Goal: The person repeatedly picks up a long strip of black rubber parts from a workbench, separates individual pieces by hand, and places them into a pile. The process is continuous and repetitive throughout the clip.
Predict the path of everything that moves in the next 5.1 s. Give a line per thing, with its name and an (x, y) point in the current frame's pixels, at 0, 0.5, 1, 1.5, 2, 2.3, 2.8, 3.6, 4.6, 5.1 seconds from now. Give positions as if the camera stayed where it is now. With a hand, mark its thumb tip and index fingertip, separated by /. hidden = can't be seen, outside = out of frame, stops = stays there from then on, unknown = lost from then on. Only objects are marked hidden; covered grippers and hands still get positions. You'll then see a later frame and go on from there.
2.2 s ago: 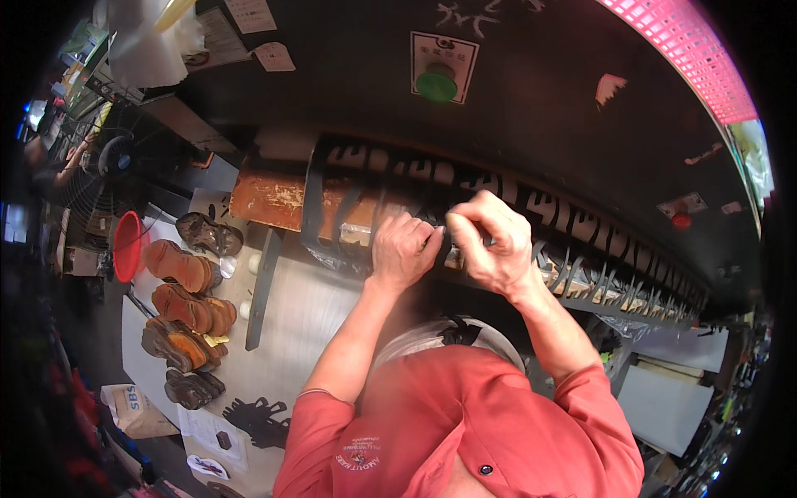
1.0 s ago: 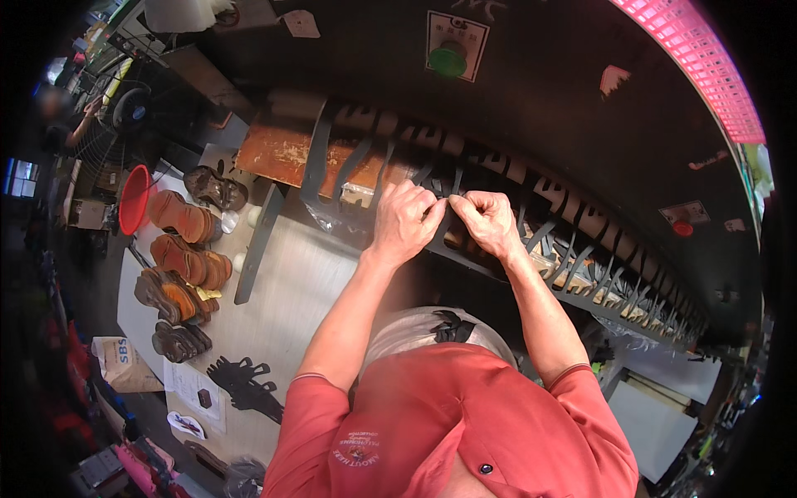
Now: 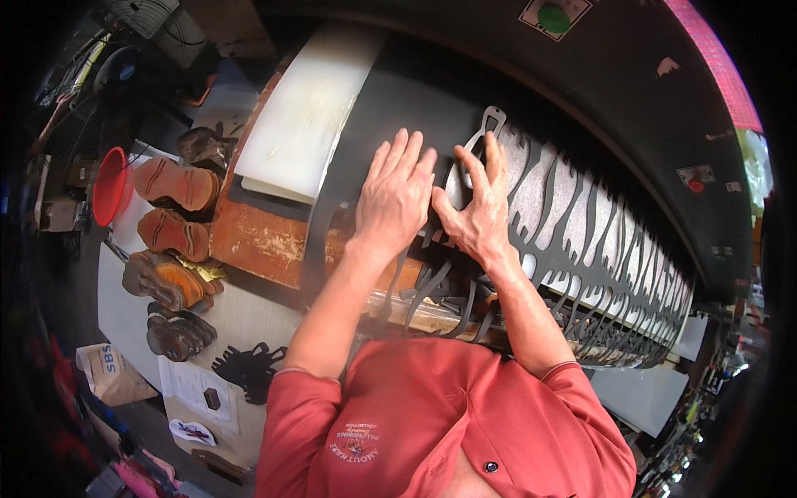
metal cutting die: (473, 156) (556, 164) (519, 196) (549, 221) (533, 220) (536, 216) (440, 196) (445, 135) stops
black cut rubber piece: hidden hidden (503, 186) (410, 185) (283, 245) (255, 349) hidden hidden hidden hidden
sliding wooden tray with white cutting board: (293, 193) (293, 193) (293, 193) (293, 193) (293, 193) (293, 193) (293, 193) (293, 193) (294, 176) (296, 187)
left hand: (424, 175)/(425, 150) (435, 186)/(426, 154) (507, 227)/(513, 195) (349, 170)/(364, 165) (225, 216)/(230, 213) (230, 325)/(227, 330) (392, 228)/(375, 158) (424, 201)/(426, 155) (437, 266)/(435, 264) (453, 255)/(452, 249)
right hand: (438, 192)/(455, 151) (600, 169)/(569, 132) (538, 216)/(529, 172) (598, 250)/(562, 191) (521, 262)/(538, 211) (524, 251)/(550, 211) (487, 190)/(444, 164) (490, 138)/(466, 106) (528, 182)/(531, 174) (517, 228)/(517, 232)

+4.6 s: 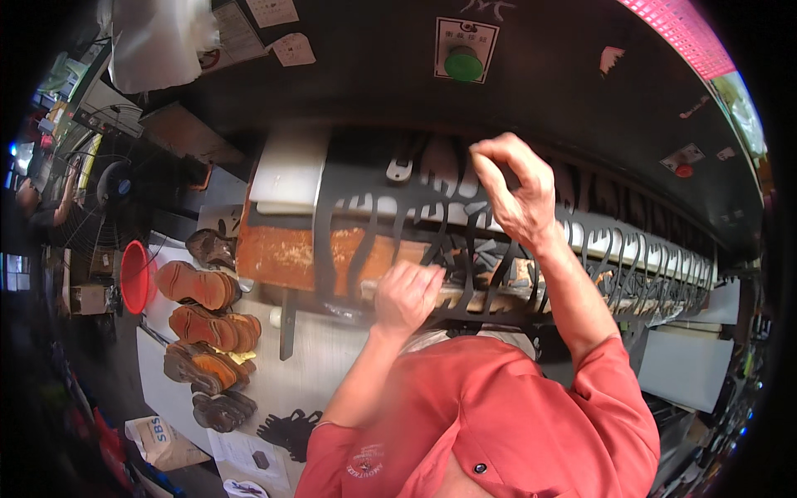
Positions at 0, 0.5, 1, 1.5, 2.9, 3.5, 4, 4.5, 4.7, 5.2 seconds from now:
metal cutting die: (401, 162) (401, 162) (401, 162) (401, 162) (441, 217) (433, 258) (450, 254) (493, 208) (473, 170) (375, 189)
black cut rubber piece: hidden hidden hidden hidden hidden (377, 227) (333, 250) (251, 340) (265, 411) hidden
sliding wooden tray with white cutting board: (296, 224) (299, 232) (300, 233) (295, 224) (279, 241) stops
left hand: (438, 274)/(435, 272) (448, 258)/(444, 253) (476, 266)/(472, 251) (481, 282)/(470, 258) (403, 199)/(407, 162) (338, 197)/(367, 204) (315, 243)/(318, 240) (223, 322)/(218, 313) (244, 391)/(241, 391) (316, 266)/(291, 244)
right hand: (474, 164)/(474, 156) (498, 217)/(501, 222) (491, 227)/(496, 232) (502, 236)/(505, 248) (418, 245)/(424, 174) (413, 274)/(416, 211) (428, 275)/(443, 203) (467, 214)/(485, 130) (434, 185)/(408, 110) (390, 178)/(359, 154)

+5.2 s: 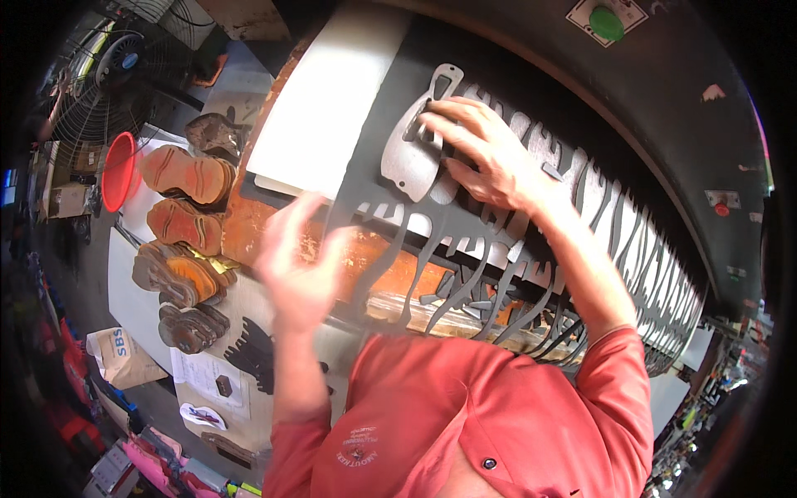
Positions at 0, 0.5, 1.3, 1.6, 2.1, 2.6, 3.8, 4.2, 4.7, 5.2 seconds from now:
metal cutting die: (417, 139) (410, 145) (418, 121) (418, 121) (418, 121) (418, 121) (418, 121) (414, 155) (505, 181) (462, 252)
sliding wooden tray with white cutting board: (293, 187) (293, 187) (293, 187) (295, 166) (284, 158) (284, 158) (247, 268) (245, 292) stops
left hand: (334, 238)/(307, 203) (417, 196)/(401, 142) (401, 269)/(400, 257) (447, 268)/(439, 272) (436, 229)/(429, 230) (439, 211)/(430, 204) (350, 326)/(351, 316) (304, 265)/(303, 243) (311, 266)/(308, 242) (424, 368)/(417, 315)
right hand: (455, 156)/(429, 117) (466, 155)/(444, 125) (459, 199)/(466, 159) (452, 166)/(462, 148) (533, 151)/(546, 130) (487, 224)/(495, 228) (404, 291)/(416, 271) (321, 255)/(327, 221) (496, 299)/(493, 216) (440, 354)/(450, 291)

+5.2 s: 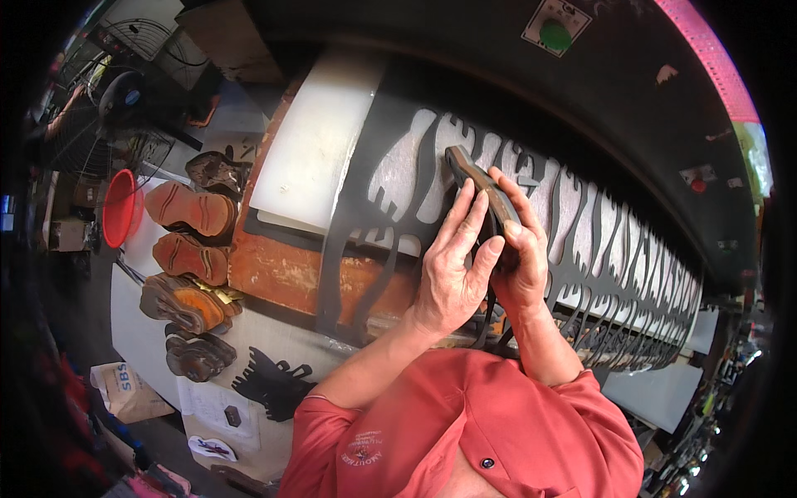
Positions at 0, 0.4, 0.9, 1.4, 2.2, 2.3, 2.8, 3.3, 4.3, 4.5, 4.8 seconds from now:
metal cutting die: (486, 197) (480, 209) (557, 216) (518, 216) (529, 232) (547, 249) stops
black rubber sheet with cutouts: (542, 237) (542, 237) (542, 237) (542, 237) (542, 237) (542, 237) (611, 286) (616, 282) (584, 260) (583, 260) (567, 256)
black cut rubber piece: hidden (448, 210) (268, 198) (263, 353) hidden hidden hidden hidden hidden hidden hidden
left hand: (499, 241)/(478, 190) (412, 201)/(431, 197) (224, 221)/(241, 211) (220, 339)/(226, 342) (324, 249)/(322, 228) (344, 196)/(333, 173) (311, 147)/(293, 145) (326, 155)/(311, 164) (367, 265)/(359, 274) (346, 275)/(354, 285) (348, 237)/(334, 226)
right hand: (508, 227)/(497, 176) (510, 220)/(491, 177) (602, 267)/(577, 199) (510, 268)/(516, 215) (530, 250)/(552, 223) (591, 251)/(607, 239) (611, 264)/(622, 268) (621, 278)/(627, 274) (576, 308)/(597, 271) (517, 296)/(545, 244) (531, 294)/(550, 249)

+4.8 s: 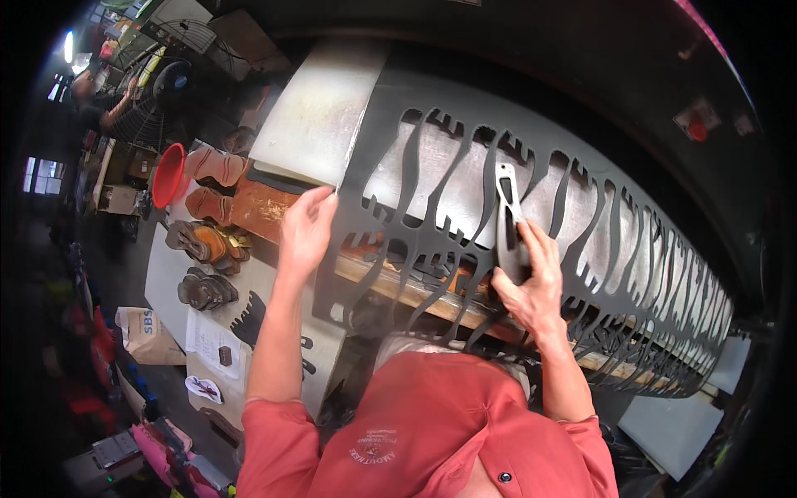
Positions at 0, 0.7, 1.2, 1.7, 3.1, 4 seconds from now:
metal cutting die: (509, 224) (429, 125) (403, 110) stops
left hand: (332, 198)/(327, 191) (365, 162)/(361, 142) (365, 158)/(364, 122) (367, 159)/(366, 120) (390, 156)/(384, 120) (351, 211)/(343, 182)
right hand: (504, 271)/(524, 224) (430, 173)/(450, 143) (406, 121)/(427, 104) (395, 134)/(424, 107) (448, 112)/(422, 81) (464, 178)/(459, 151)

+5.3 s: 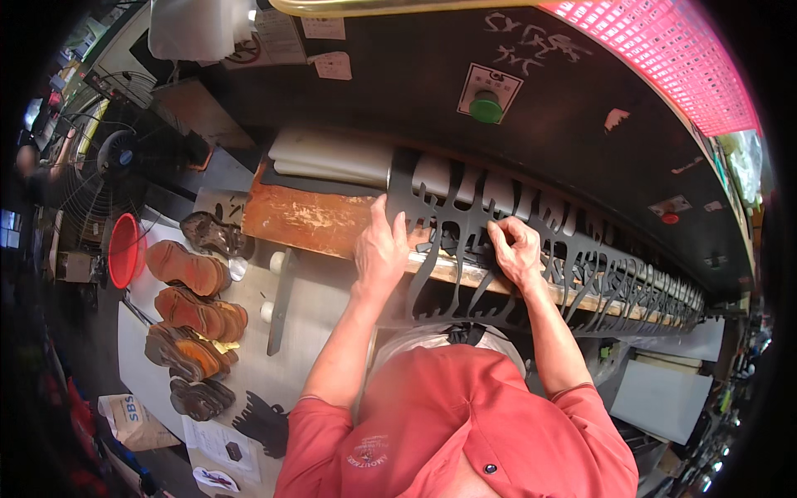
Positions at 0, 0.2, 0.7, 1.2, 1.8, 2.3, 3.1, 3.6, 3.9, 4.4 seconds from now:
metal cutting die: (406, 138) (406, 138) (406, 138) (406, 138) (411, 130) (442, 153) (419, 147) (419, 147) (419, 147) (438, 163)
black rubber sheet with cutouts: (542, 243) (542, 243) (542, 243) (542, 243) (542, 243) (542, 243) (534, 215) (522, 221) (522, 215) (490, 205)
black cut rubber piece: hidden hidden hidden hidden hidden (392, 132) (407, 126) (407, 108) (457, 83) (374, 156)
sliding wooden tray with white cutting board: (318, 199) (319, 204) (314, 198) (281, 202) stops
left hand: (400, 213)/(389, 205) (398, 215)/(385, 206) (400, 220)/(391, 215) (370, 238)/(361, 223) (381, 191)/(372, 151) (382, 170)/(375, 144) (395, 99)/(405, 103) (394, 104)/(401, 111) (388, 101)/(392, 105) (370, 170)/(370, 165)
right hand: (489, 225)/(495, 230) (483, 232)/(491, 236) (479, 246)/(489, 249) (444, 150)/(456, 148) (397, 107)/(429, 88) (449, 187)/(483, 121) (409, 109)/(421, 93) (436, 128)/(438, 107) (506, 97)/(525, 75) (450, 167)/(468, 129)

